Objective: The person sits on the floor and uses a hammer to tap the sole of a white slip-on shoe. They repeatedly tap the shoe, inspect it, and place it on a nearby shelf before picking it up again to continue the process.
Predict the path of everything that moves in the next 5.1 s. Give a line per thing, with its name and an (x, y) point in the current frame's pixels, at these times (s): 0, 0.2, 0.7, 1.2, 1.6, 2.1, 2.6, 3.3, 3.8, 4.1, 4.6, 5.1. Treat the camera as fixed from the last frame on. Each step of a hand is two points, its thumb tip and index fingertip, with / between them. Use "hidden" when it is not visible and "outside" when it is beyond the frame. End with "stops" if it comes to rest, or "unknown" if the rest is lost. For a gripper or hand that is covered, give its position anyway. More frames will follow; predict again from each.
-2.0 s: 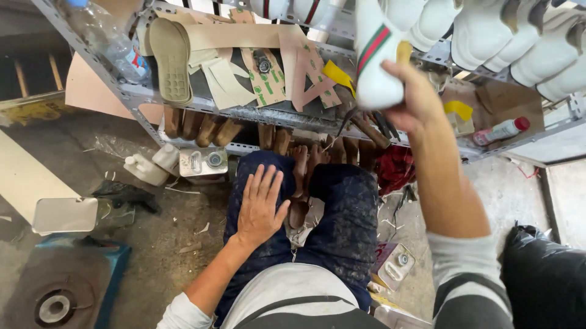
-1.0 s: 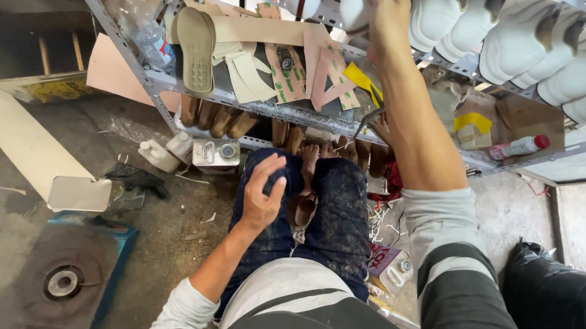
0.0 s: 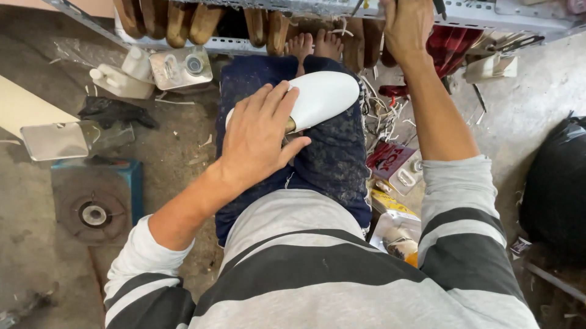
white slip-on shoe with red-green stripe: (300, 104) (300, 109) (311, 132) (311, 131) (311, 130) (308, 128) (305, 124) (309, 123) stops
cobbler's hammer with wooden handle: (380, 5) (449, 21) (447, 82) (409, 56) (387, 82) (361, 91) (367, 105) (375, 116) (376, 144) (370, 166) (403, 159) (394, 125)
left hand: (308, 132)/(296, 87) (307, 137)/(299, 102) (306, 138)/(318, 136) (306, 141)/(317, 138) (305, 146)/(318, 137) (302, 149)/(316, 137) (316, 149)/(313, 124) (326, 147)/(308, 113) (328, 143)/(308, 108) (325, 138)/(305, 105) (330, 141)/(307, 108) (330, 144)/(307, 111)
right hand: outside/(401, 5) (419, 26)/(416, 22) (429, 104)/(424, 128) (393, 80)/(415, 113) (375, 102)/(401, 121) (353, 110)/(379, 119) (356, 117)/(361, 104) (357, 131)/(364, 118) (361, 154)/(367, 144) (353, 169)/(360, 159) (380, 156)/(372, 147) (372, 133)/(369, 125)

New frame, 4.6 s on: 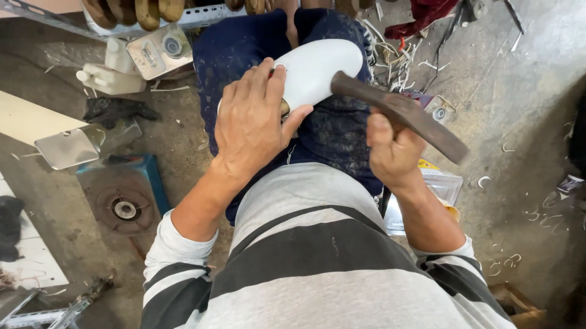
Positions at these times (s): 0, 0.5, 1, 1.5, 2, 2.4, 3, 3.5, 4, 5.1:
white slip-on shoe with red-green stripe: (293, 82) (290, 81) (288, 81) (287, 77) (288, 78) (277, 77) (287, 70) stops
cobbler's hammer with wooden handle: (399, 111) (383, 73) (387, 52) (368, 105) (365, 120) (360, 132) (405, 117) (388, 78) (373, 90) (374, 56)
left hand: (311, 104)/(279, 69) (313, 107)/(280, 72) (310, 107)/(278, 70) (294, 86)/(273, 70) (280, 57)/(264, 67) (271, 41)/(255, 63) (292, 112)/(277, 50) (300, 101)/(274, 49) (301, 100)/(275, 47) (302, 102)/(278, 57)
right hand: (373, 111)/(365, 102) (358, 86)/(358, 76) (359, 69)/(356, 62) (352, 116)/(358, 108) (348, 126)/(355, 116) (347, 133)/(351, 120) (388, 122)/(379, 124) (370, 86)/(375, 86) (359, 96)/(362, 93) (358, 69)/(366, 57)

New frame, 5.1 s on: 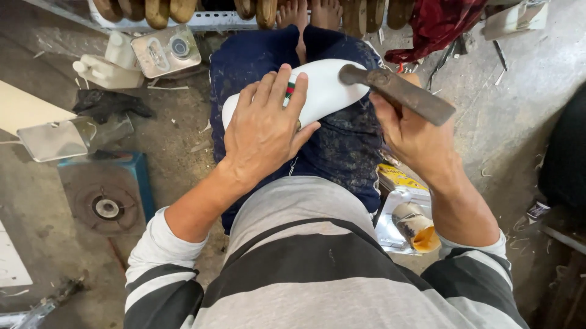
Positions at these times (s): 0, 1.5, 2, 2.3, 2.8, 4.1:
white slip-on shoe with red-green stripe: (304, 93) (304, 101) (303, 98) (298, 98) (305, 97) (294, 107)
cobbler's hammer with wooden handle: (392, 89) (376, 123) (368, 142) (389, 143) (388, 128) (380, 118)
left hand: (317, 123)/(301, 80) (313, 111)/(296, 87) (303, 84)/(283, 83) (296, 67)/(275, 78) (307, 89)/(287, 90) (313, 115)/(292, 91)
right hand: (377, 99)/(383, 88) (363, 135)/(367, 138) (354, 149)/(361, 140) (376, 147)/(371, 140) (375, 133)/(379, 127) (375, 125)/(385, 120)

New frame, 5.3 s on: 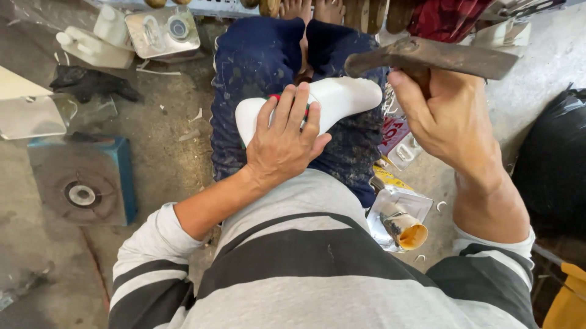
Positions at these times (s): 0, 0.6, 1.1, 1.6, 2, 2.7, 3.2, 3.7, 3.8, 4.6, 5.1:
white slip-on shoe with red-green stripe: (311, 106) (318, 105) (319, 97) (322, 92) (315, 90) (307, 89) (305, 85) (312, 75) (310, 74) (310, 74) (304, 75)
cobbler's hammer with wooden handle: (417, 55) (372, 80) (388, 106) (385, 127) (380, 131) (375, 140) (396, 153) (439, 140) (391, 114) (419, 114) outside
left hand: (331, 133)/(315, 105) (330, 125)/(315, 97) (325, 104)/(314, 82) (315, 79)/(302, 86) (312, 50)/(296, 65) (314, 36)/(295, 63) (316, 117)/(314, 58) (324, 110)/(320, 56) (324, 108)/(318, 55) (324, 108)/(322, 56) (322, 129)/(317, 110)
right hand: (388, 77)/(391, 65) (367, 91)/(363, 74) (371, 121)/(380, 133) (370, 135)/(375, 124) (366, 136)/(373, 125) (364, 144)/(367, 138) (381, 157)/(383, 152) (414, 138)/(414, 139) (376, 117)/(382, 109) (395, 109)/(401, 98) outside

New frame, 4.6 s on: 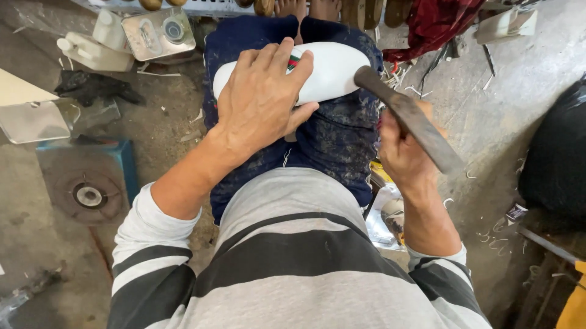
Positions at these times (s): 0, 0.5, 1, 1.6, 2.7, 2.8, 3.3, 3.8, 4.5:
white slip-on shoe with red-green stripe: (295, 75) (290, 76) (275, 65) (295, 79) (290, 92) (289, 92) (289, 94) (287, 92) (289, 88)
cobbler's hammer with wooden handle: (406, 112) outside outside outside stops
left hand: (311, 108)/(305, 56) (310, 129)/(305, 111) (241, 58)/(290, 14) (260, 54)/(309, 39) (260, 70)/(304, 71) (261, 73)/(303, 73) (264, 81)/(295, 78) (259, 80)/(287, 77) (255, 79)/(285, 81)
right hand: (382, 108)/(388, 96) outside outside (339, 127)/(330, 98) (328, 121)/(310, 107) (327, 123)/(309, 107) (324, 125)/(308, 111) stops

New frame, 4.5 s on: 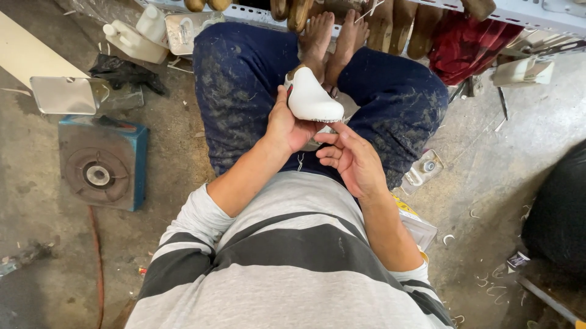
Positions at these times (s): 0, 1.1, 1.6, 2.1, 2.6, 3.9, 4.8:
white slip-on shoe with red-green stripe: (311, 96) outside outside hidden hidden hidden hidden
white slip-on shoe with red-green stripe: hidden outside outside outside (311, 92) (326, 101) (328, 101)
cobbler's hammer with wooden handle: (478, 8) (478, 8) (478, 8) (478, 8) outside (396, 56) (424, 135)
left hand: (282, 82)/(309, 89) (272, 102)/(254, 64) (253, 94)/(235, 57) (171, 19)/outside (304, 110)/(330, 65) (339, 116)/(325, 72) (337, 115)/(323, 72)
right hand: (343, 135)/(328, 121) outside outside outside outside (387, 78)/(395, 68) (404, 142)/(397, 142)

